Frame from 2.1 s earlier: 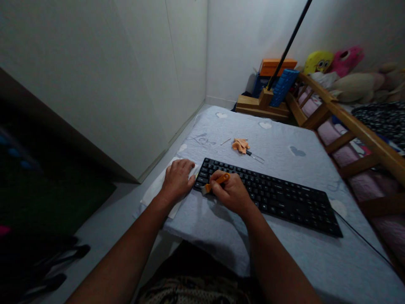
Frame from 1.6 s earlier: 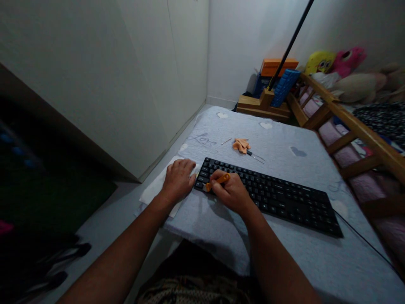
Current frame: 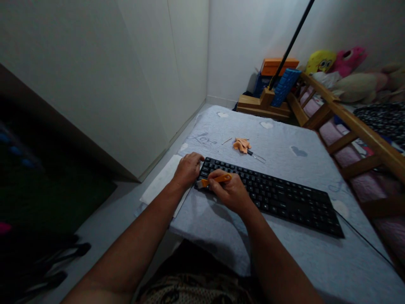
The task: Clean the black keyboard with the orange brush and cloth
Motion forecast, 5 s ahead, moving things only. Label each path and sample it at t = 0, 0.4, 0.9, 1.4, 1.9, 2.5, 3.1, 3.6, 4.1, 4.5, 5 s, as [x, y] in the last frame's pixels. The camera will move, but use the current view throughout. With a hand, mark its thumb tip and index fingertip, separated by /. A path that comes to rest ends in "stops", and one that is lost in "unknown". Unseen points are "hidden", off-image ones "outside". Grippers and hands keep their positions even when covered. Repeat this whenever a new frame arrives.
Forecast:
orange brush: [214, 181] [213, 187] [219, 188] [227, 182] [226, 186] [227, 186] [232, 194] [233, 193] [238, 191] [236, 189] [238, 185]
right hand: [212, 181]/[207, 184] [209, 189]/[203, 193] [217, 190]/[211, 194] [223, 183]/[221, 185] [224, 187]/[222, 191] [225, 187]/[221, 190] [229, 195]/[224, 198] [230, 194]/[224, 196] [235, 192]/[232, 196] [235, 190]/[232, 194] [237, 186]/[234, 188]

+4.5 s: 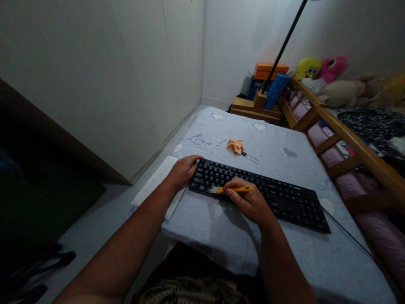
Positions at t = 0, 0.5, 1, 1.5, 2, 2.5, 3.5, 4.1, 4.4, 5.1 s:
orange brush: [230, 189] [232, 185] [240, 185] [245, 190] [263, 191] [251, 193] [277, 198] [248, 194] [242, 194] [283, 204]
right hand: [229, 190]/[226, 194] [231, 186]/[228, 188] [238, 186]/[234, 187] [246, 191]/[243, 195] [259, 191]/[255, 194] [249, 193]/[246, 197] [275, 199]/[270, 200] [246, 195]/[242, 194] [241, 195]/[237, 196] [281, 203]/[277, 205]

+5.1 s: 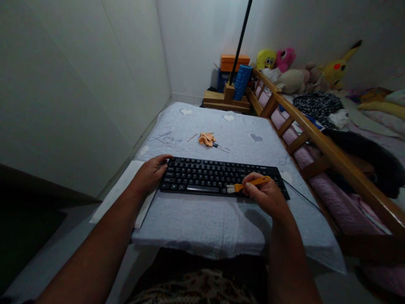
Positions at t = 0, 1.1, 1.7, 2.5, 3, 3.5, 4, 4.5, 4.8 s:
orange brush: [248, 184] [251, 184] [257, 182] [285, 187] [291, 185] [291, 189] [282, 188] [293, 184] [283, 188]
right hand: [246, 184]/[244, 187] [250, 184]/[247, 186] [256, 182]/[253, 184] [282, 187]/[278, 189] [285, 185]/[282, 187] [288, 189]/[284, 191] [280, 187]/[276, 189] [287, 185]/[284, 187] [284, 189]/[280, 190]

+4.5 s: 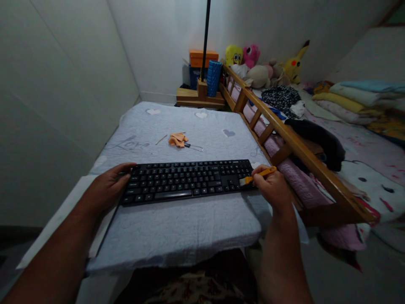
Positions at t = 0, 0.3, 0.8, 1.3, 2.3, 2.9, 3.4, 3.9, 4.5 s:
orange brush: [258, 175] [251, 180] [262, 178] [273, 179] [251, 168] [250, 168] [249, 167] [251, 166] [258, 179]
right hand: [254, 176]/[251, 179] [251, 180]/[248, 182] [262, 178]/[259, 182] [271, 178]/[267, 181] [249, 165]/[248, 170] [248, 165]/[247, 170] [247, 164]/[246, 169] [249, 164]/[247, 169] [255, 174]/[256, 182]

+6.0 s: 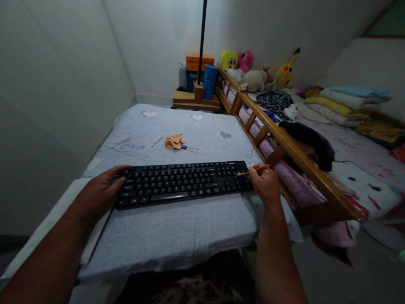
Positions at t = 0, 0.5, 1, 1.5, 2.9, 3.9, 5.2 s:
orange brush: [253, 171] [254, 171] [253, 171] [256, 174] [258, 172] [256, 169] [262, 170]
right hand: [250, 166]/[248, 173] [251, 168]/[249, 174] [250, 169]/[249, 175] [254, 171]/[252, 177] [256, 169]/[254, 174] [255, 166]/[253, 171] [260, 167]/[258, 171]

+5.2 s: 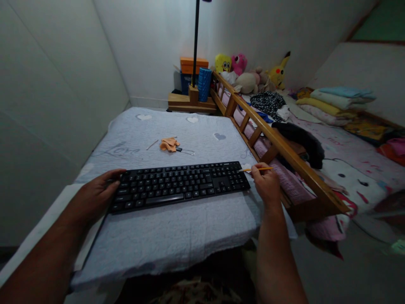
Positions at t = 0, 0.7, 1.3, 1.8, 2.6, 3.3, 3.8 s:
orange brush: [255, 170] [254, 168] [259, 174] [259, 175] [265, 176] [216, 148] [201, 144]
right hand: [253, 167]/[252, 171] [252, 167]/[250, 171] [258, 170]/[256, 176] [256, 171]/[254, 177] [262, 172]/[260, 179] [218, 148]/[217, 147] [207, 142]/[209, 139]

